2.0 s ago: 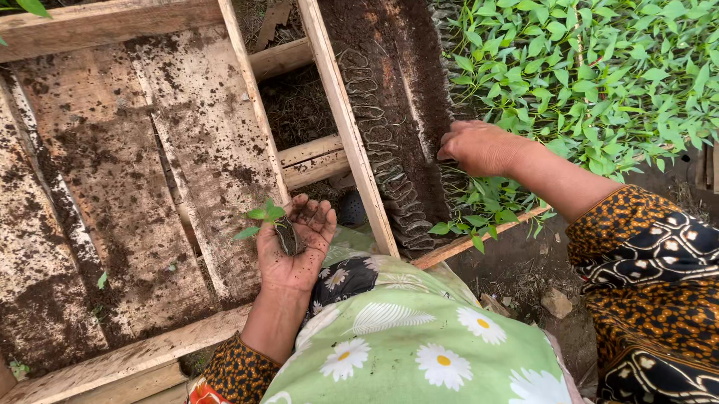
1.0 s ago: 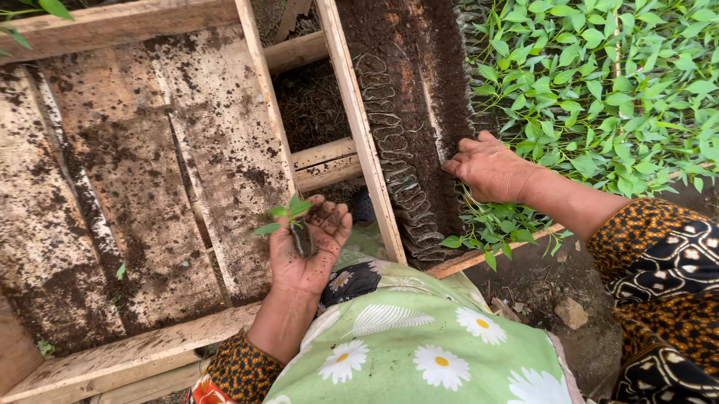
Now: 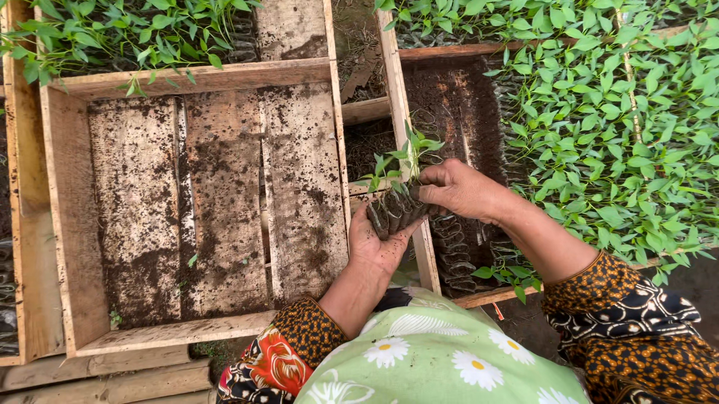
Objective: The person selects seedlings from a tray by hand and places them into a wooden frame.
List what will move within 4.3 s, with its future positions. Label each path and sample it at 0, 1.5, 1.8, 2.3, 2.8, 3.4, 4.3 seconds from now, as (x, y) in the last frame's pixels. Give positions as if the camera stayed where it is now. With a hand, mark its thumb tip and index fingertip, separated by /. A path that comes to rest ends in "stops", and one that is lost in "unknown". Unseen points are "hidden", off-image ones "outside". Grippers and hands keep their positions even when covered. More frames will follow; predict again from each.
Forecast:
bunch of seedlings in soil sleeves: (395, 208) outside outside hidden hidden hidden hidden
left hand: (371, 188)/(389, 192) (291, 163)/(280, 152) (291, 159)/(280, 149) (293, 167)/(282, 153) (286, 173)/(279, 158) (317, 234)/(317, 216) (365, 234)/(366, 208)
right hand: (417, 193)/(417, 198) (272, 20)/outside (277, 19)/outside (416, 116)/(406, 100) (515, 251)/(501, 239) (513, 270)/(491, 244) (505, 264)/(481, 225)

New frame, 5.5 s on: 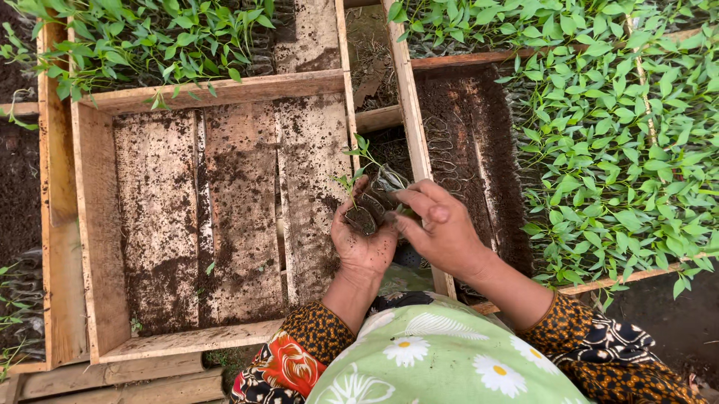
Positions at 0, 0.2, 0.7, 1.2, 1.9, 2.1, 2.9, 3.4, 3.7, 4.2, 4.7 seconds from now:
bunch of seedlings in soil sleeves: (371, 206) (372, 205) (359, 205) (361, 193) (351, 220) (354, 221) (358, 226) (361, 222) (365, 190) (383, 186) (379, 194)
small dark soil sleeve: hidden hidden (392, 213) (437, 98) hidden hidden hidden hidden hidden hidden hidden
left hand: (352, 200)/(362, 180) (350, 199)/(359, 176) (336, 201)/(345, 180) (337, 186)/(356, 181) (337, 196)/(355, 199) (340, 199)/(358, 201) (344, 205)/(361, 207) (348, 200)/(365, 198) (349, 176)/(365, 169) (368, 172)/(381, 169) (357, 180)/(373, 179)
right hand: (394, 213)/(391, 195) (383, 221)/(383, 193) (387, 217)/(382, 197) (443, 111)/(440, 90) (532, 94)/(526, 88) (531, 85)/(522, 69) (493, 81)/(507, 79) (495, 80)/(497, 74) (496, 75)/(504, 68) (428, 132)/(429, 130) (489, 106)/(480, 106)

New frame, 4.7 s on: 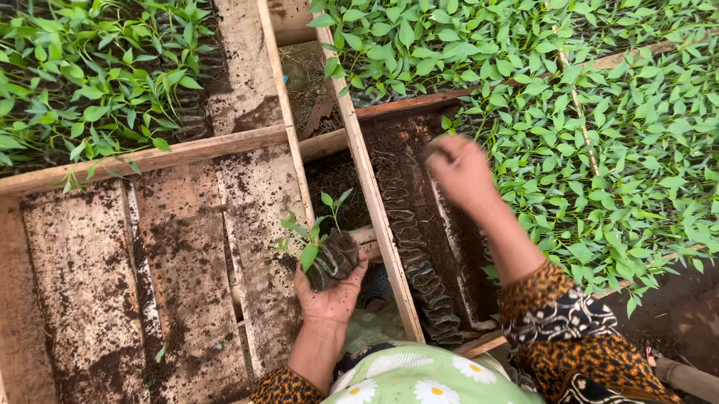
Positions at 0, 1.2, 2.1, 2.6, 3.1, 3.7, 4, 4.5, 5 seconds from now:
bunch of seedlings in soil sleeves: (331, 259) (327, 259) (311, 272) (266, 256) (212, 115) (214, 116) (202, 115) (211, 117) (217, 123)
left hand: (305, 249)/(324, 243) (300, 251)/(323, 236) (283, 266)/(297, 253) (221, 270)/(240, 246) (184, 162)/(173, 139) (216, 169)/(194, 143) (214, 169)/(197, 145) (219, 170)/(198, 145) (222, 170)/(203, 143)
right hand: (431, 160)/(423, 159) (472, 129)/(476, 125) (324, 267)/(319, 245) (250, 297)/(261, 230) (223, 135)/(226, 94) (198, 55)/(225, 72) (189, 44)/(214, 67) (198, 51)/(231, 80) (213, 67)/(222, 66)

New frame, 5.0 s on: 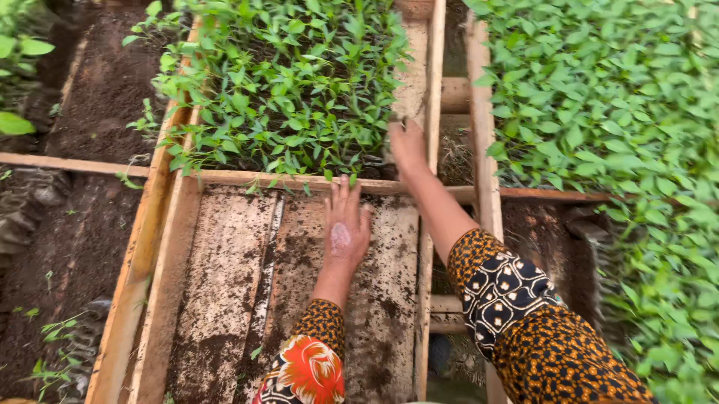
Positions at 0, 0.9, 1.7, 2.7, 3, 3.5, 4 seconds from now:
dark soil sleeves without leaves: (586, 222) (583, 220) (533, 213) (513, 222) (519, 223) (542, 217) hidden
left hand: (366, 205)/(357, 178) (436, 334)/(423, 300) (435, 345)/(413, 311) (436, 345)/(418, 314) (441, 348)/(421, 313) (440, 348)/(422, 313) (446, 364)/(424, 327)
right hand: (390, 120)/(391, 119) (590, 239)/(584, 211) (536, 225)/(545, 209) (524, 226)/(501, 211) (528, 233)/(515, 212) (549, 214)/(547, 210) (588, 306)/(577, 291)

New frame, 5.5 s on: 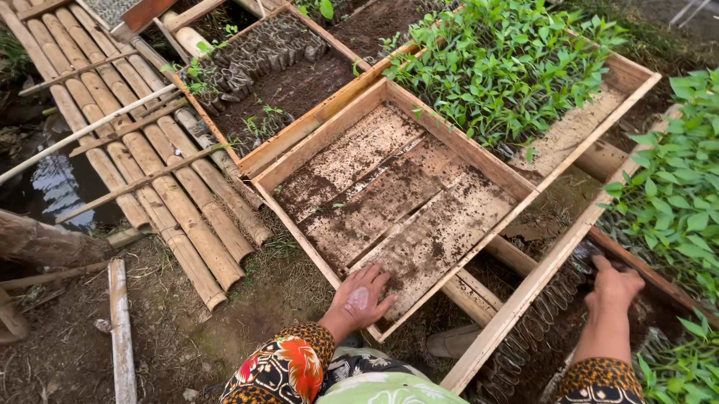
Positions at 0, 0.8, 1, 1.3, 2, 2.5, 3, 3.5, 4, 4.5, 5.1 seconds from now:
bunch of seedlings in soil sleeves: hidden hidden hidden hidden hidden hidden hidden hidden (655, 306) (564, 316) (551, 314)
left hand: (397, 296)/(389, 271) (396, 296)/(388, 273) (395, 297)/(388, 279) (394, 291)/(386, 273) (389, 294)/(384, 279) (387, 296)/(384, 283) (387, 296)/(383, 284) (387, 296)/(383, 283) (530, 311)/(529, 276) (546, 270)/(566, 303) (535, 268)/(549, 307)
right hand: (597, 253)/(624, 267) (593, 255)/(589, 246) (579, 260)/(581, 250) (568, 256)/(579, 245) (663, 360)/(650, 315) (648, 370)/(629, 325) (641, 369)/(624, 330) (630, 373)/(626, 335) (658, 322)/(656, 289) (607, 311)/(600, 303) (584, 286)/(582, 285)

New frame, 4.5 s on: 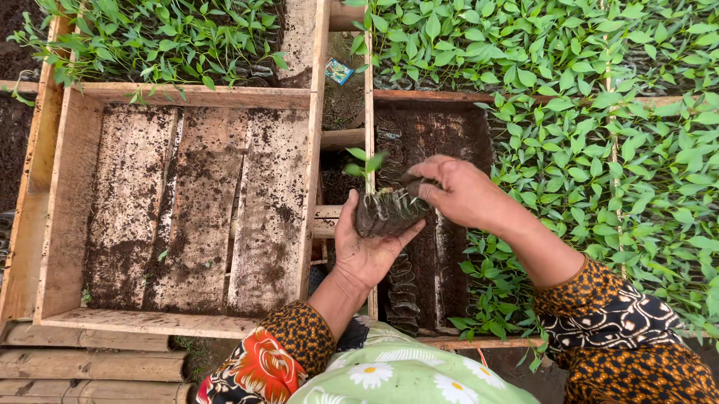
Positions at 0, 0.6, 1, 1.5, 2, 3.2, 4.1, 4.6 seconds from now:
bunch of seedlings in soil sleeves: (389, 211) (381, 217) (342, 212) (315, 208) (314, 189) (313, 187) (365, 226) (407, 261)
small dark soil sleeve: hidden hidden hidden hidden (406, 109) (390, 110) (390, 110) hidden
left hand: (348, 186)/(390, 191) (341, 189)/(384, 202) (315, 200)/(342, 196) (294, 198)/(318, 189) (286, 175)/(314, 177) (289, 180)/(315, 177) (343, 207)/(366, 205) (388, 243)/(405, 243)
right hand: (407, 186)/(404, 177) (382, 176)/(383, 174) (356, 224)/(354, 214) (337, 218)/(330, 215) (418, 123)/(417, 119) (342, 159)/(341, 160) (391, 216)/(396, 209) (447, 265)/(448, 251)

